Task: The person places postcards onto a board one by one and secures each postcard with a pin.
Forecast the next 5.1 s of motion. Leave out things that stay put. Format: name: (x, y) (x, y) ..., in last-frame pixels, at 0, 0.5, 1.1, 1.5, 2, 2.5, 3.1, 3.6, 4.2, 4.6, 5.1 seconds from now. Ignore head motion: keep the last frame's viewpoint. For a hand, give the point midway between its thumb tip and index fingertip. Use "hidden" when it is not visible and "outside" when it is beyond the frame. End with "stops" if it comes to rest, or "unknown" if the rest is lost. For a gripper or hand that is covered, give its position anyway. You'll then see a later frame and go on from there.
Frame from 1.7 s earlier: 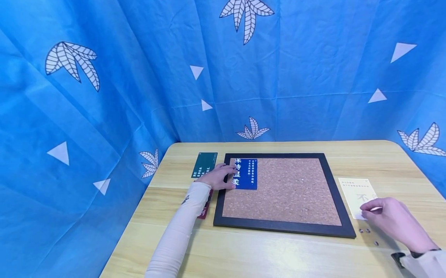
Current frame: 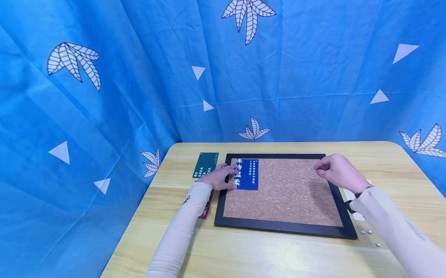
silver thumbtack: (315, 170) (299, 161) (284, 161) (279, 160) (271, 159) (262, 159) (258, 160) hidden hidden hidden (255, 160)
right hand: (313, 172) (297, 162) (282, 161) (276, 161) (271, 162) (265, 163) (258, 163) (261, 162) (259, 162) (257, 164) (254, 162)

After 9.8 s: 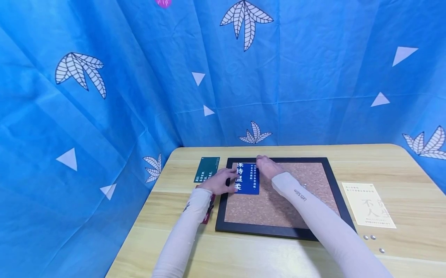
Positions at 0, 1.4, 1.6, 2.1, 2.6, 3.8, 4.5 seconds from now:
left hand: (236, 182) (224, 182) stops
right hand: (258, 168) (255, 167) (258, 165) (289, 160) (341, 164) (374, 194) (371, 200)

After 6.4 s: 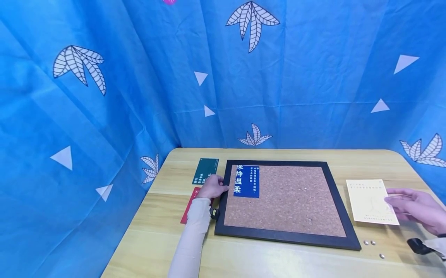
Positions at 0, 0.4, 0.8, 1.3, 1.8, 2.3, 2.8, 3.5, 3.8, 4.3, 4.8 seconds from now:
cream postcard: (371, 202) (364, 194) (354, 187) (345, 182) (335, 177) (322, 173) (310, 171) (293, 172) (287, 174) (281, 178) (279, 180)
right hand: (383, 197) (380, 188) (367, 184) (356, 179) (344, 174) (332, 169) (319, 166) (301, 168) (295, 170) (289, 173) (286, 177)

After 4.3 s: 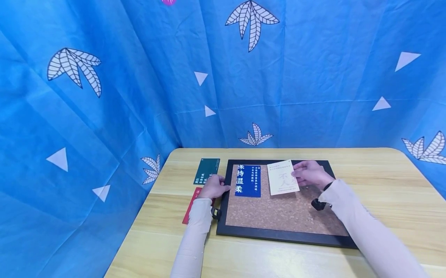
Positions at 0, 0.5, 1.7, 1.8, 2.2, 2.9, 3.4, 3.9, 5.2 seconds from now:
left hand: (225, 184) (225, 184) (225, 184) (225, 184) (225, 184) (225, 184) (225, 184) (235, 175) (265, 191)

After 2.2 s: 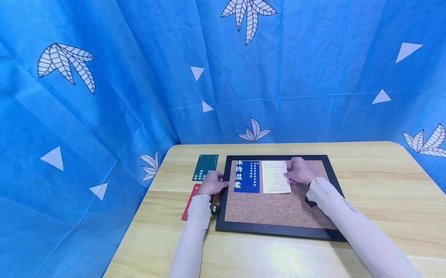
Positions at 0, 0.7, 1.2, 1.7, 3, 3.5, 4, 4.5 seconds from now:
left hand: (224, 180) (224, 179) (224, 180) (234, 171) (263, 187) stops
right hand: (285, 173) (285, 175) (286, 176) (286, 176) (285, 176) (302, 172) (331, 187) (355, 204)

